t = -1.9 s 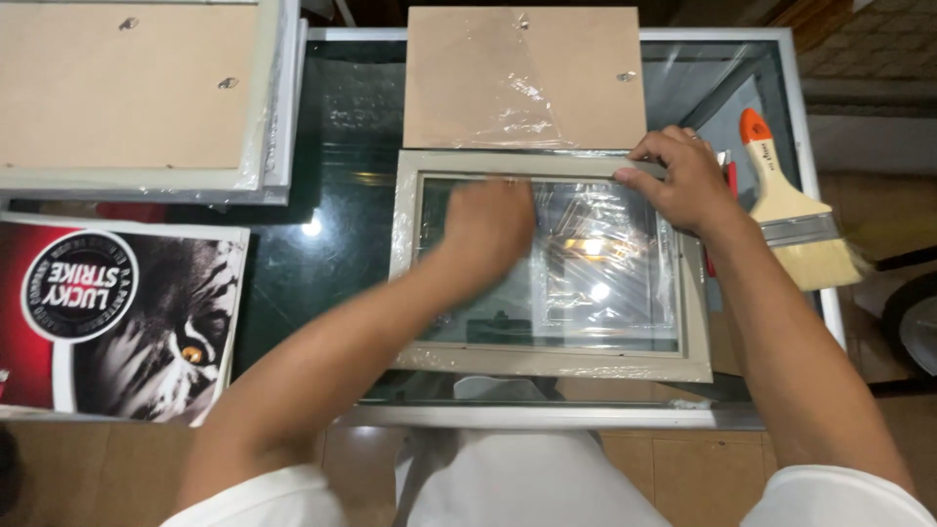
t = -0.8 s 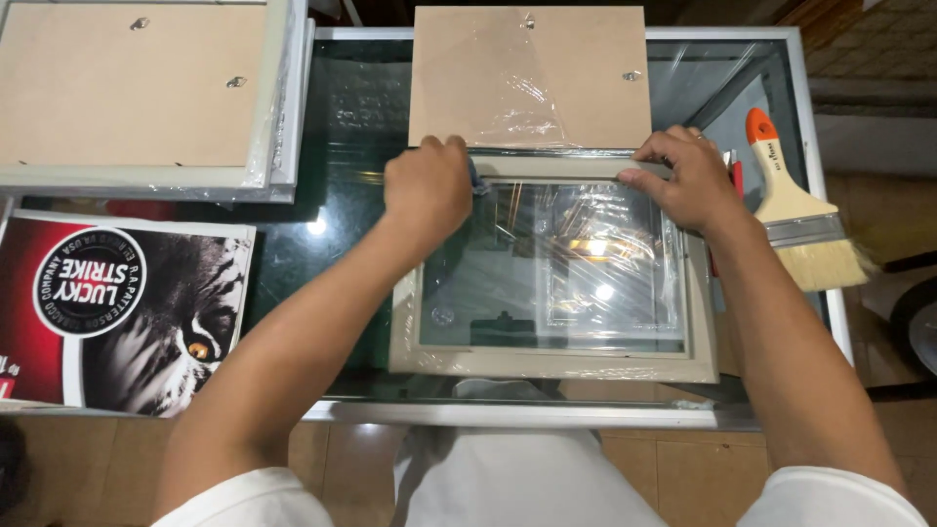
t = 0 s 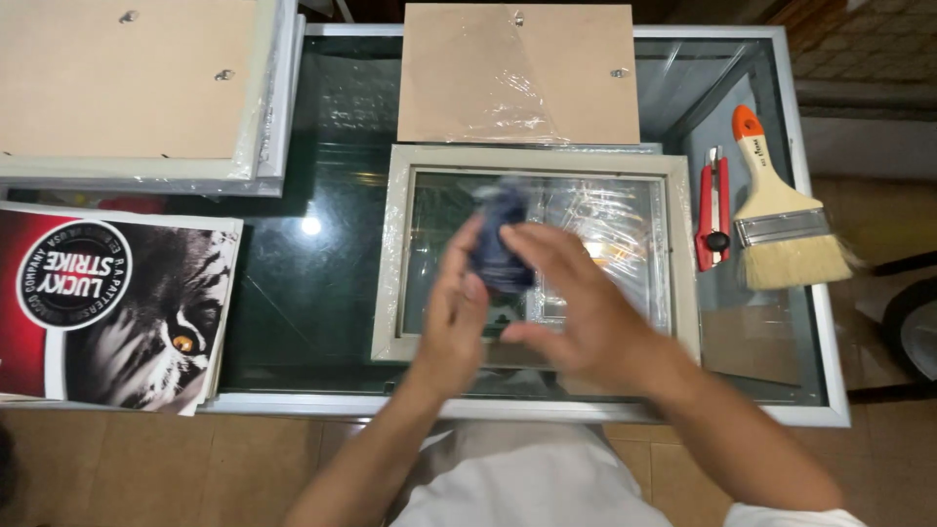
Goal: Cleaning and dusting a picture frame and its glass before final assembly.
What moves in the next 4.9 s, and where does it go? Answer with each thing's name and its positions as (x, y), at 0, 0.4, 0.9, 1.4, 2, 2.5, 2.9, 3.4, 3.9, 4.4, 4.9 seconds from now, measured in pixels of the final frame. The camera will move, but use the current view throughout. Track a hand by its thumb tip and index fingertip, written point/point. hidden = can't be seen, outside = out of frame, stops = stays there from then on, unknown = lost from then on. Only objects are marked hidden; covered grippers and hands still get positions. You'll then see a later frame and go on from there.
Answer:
blue cleaning cloth: (501, 242) (612, 227) (602, 209) (481, 206) (420, 234) (584, 240) (430, 250) (417, 215) (624, 220) (424, 247) (647, 319)
left hand: (468, 273)/(488, 215) (514, 274)/(529, 236) (408, 155)/(408, 152) (408, 151)/(408, 155) stops
right hand: (497, 339)/(503, 232) (586, 250)/(605, 202) (608, 237)/(606, 191) (508, 229)/(484, 197) (428, 241)/(422, 227) (594, 270)/(589, 233) (455, 266)/(433, 254) (445, 215)/(421, 198) (651, 247)/(636, 196) (449, 254)/(431, 242) (675, 338)/(631, 306)

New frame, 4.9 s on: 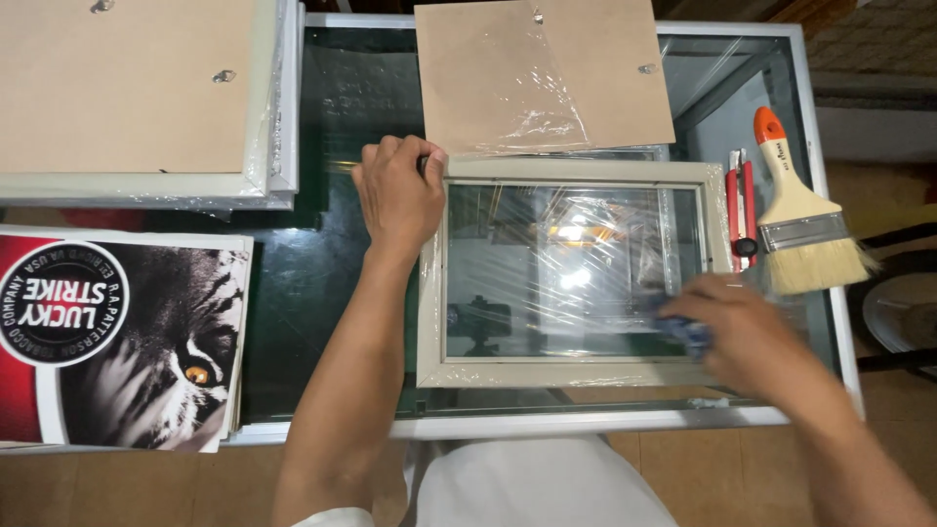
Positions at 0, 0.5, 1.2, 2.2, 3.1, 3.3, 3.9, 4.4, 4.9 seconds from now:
blue cleaning cloth: (682, 328) (600, 283) (587, 274) (642, 227) (645, 269) (555, 211) (583, 229) (635, 273) (542, 315)
right hand: (711, 347)/(666, 315) (621, 313)/(599, 262) (607, 299)/(583, 251) (664, 249)/(662, 219) (655, 281)/(645, 260) (556, 222)/(550, 203) (586, 240)/(590, 218) (638, 287)/(646, 259) (536, 323)/(552, 308)

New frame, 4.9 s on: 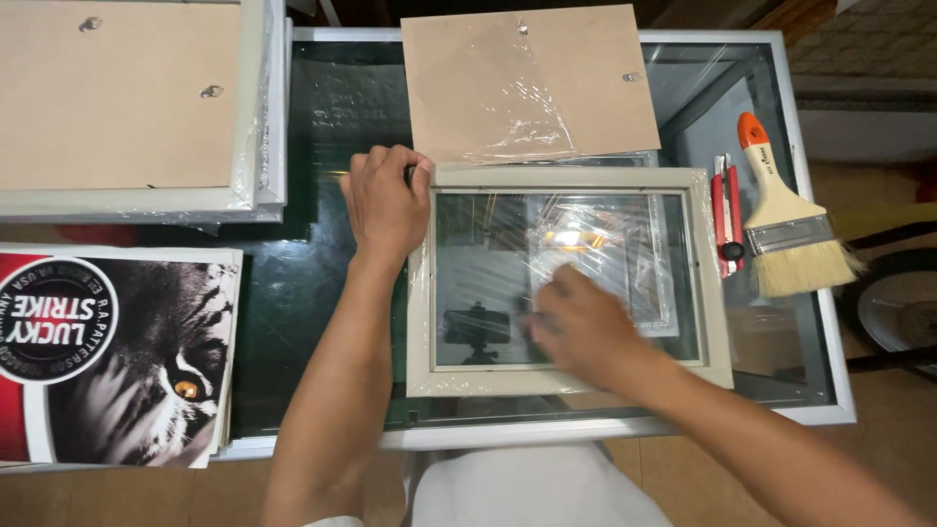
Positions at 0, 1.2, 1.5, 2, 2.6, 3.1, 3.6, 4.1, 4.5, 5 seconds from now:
blue cleaning cloth: (536, 321) (439, 282) (638, 252) (536, 229) (551, 238) (617, 216) (620, 301) (454, 276) (463, 319) (480, 216)
right hand: (529, 329)/(545, 314) (447, 307)/(440, 289) (635, 245)/(673, 232) (540, 237)/(554, 206) (558, 256)/(568, 224) (621, 245)/(621, 197) (639, 323)/(612, 288) (457, 285)/(453, 276) (473, 323)/(465, 310) (489, 221)/(486, 209)

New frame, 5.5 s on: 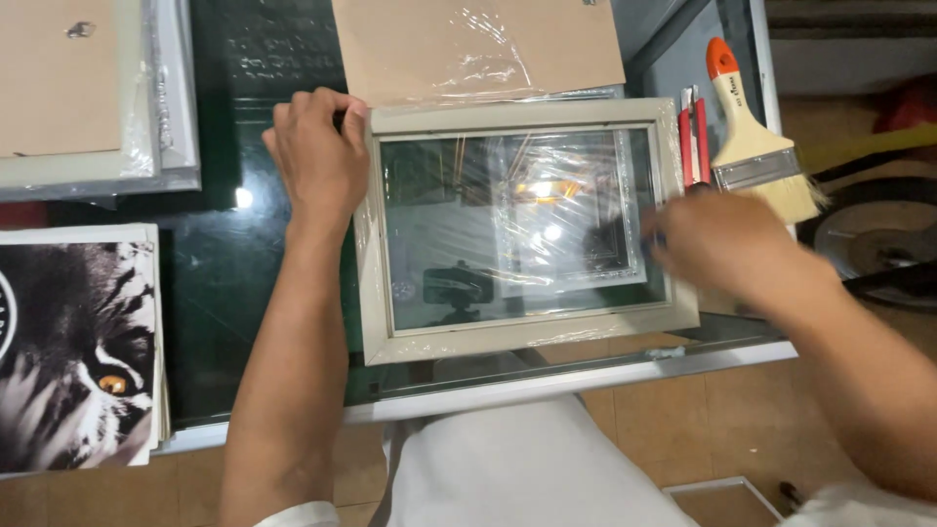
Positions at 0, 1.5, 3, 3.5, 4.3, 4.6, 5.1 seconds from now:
blue cleaning cloth: (654, 237) (571, 182) (428, 199) (428, 218) (466, 245) (410, 284) (455, 176)
left hand: (356, 109)/(357, 114) (378, 119)/(362, 119) (378, 121)/(364, 124) (374, 119)/(363, 123) (371, 117)/(363, 122) (365, 110)/(357, 114) (370, 116)/(362, 121)
right hand: (670, 247)/(654, 235) (573, 200)/(582, 188) (432, 205)/(421, 187) (430, 223)/(418, 213) (461, 247)/(461, 239) (430, 307)/(422, 299) (459, 179)/(460, 162)

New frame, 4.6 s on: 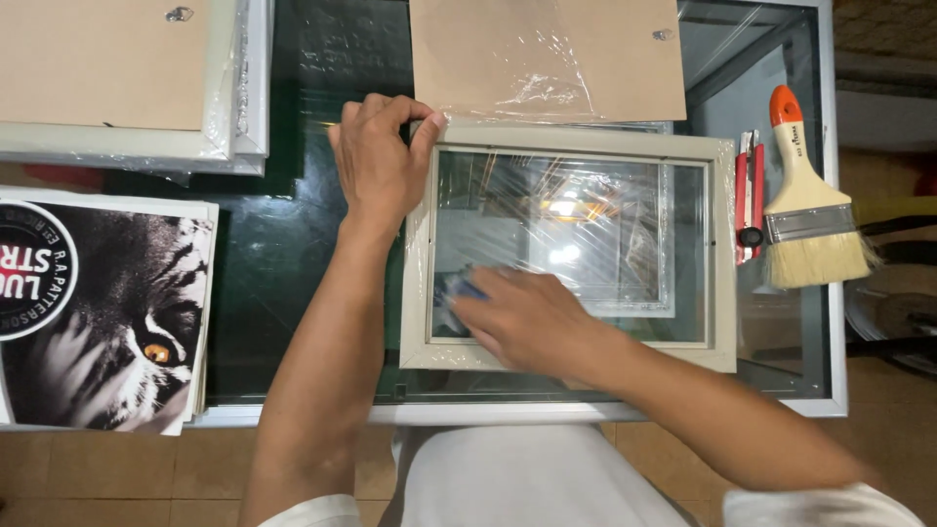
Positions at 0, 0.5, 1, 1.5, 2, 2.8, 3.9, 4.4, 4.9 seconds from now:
blue cleaning cloth: (460, 293) (514, 191) (582, 192) (629, 205) (664, 181) (666, 283) (564, 307) (663, 307) (490, 248)
right hand: (476, 318)/(470, 310) (517, 194)/(521, 178) (576, 195)/(582, 180) (622, 207)/(629, 189) (665, 186)/(678, 175) (657, 290)/(658, 274) (579, 330)/(548, 318) (682, 325)/(656, 317) (497, 266)/(485, 260)

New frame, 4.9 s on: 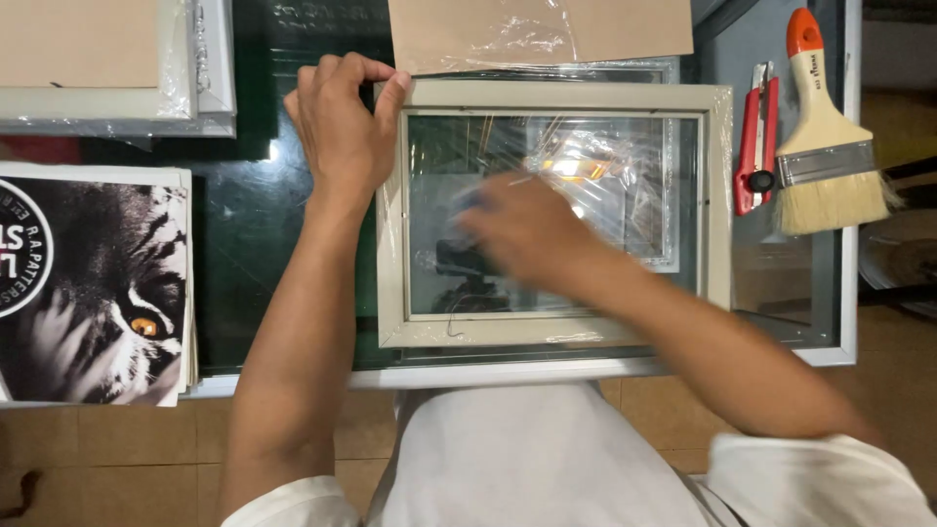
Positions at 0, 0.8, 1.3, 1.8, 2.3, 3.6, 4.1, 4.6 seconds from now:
blue cleaning cloth: (471, 209) (602, 205) (636, 215) (674, 137) (601, 202) (512, 262) (668, 266) (440, 238)
left hand: (402, 75)/(390, 82) (492, 137)/(497, 82) (481, 153)/(495, 186) (218, 153)/(57, 70) (393, 91)/(388, 65) (398, 81)/(391, 73) stops
right hand: (480, 228)/(466, 222) (595, 214)/(587, 185) (624, 229)/(622, 194) (668, 154)/(670, 129) (601, 212)/(589, 185) (531, 276)/(497, 283) (681, 289)/(666, 285) (457, 253)/(435, 255)

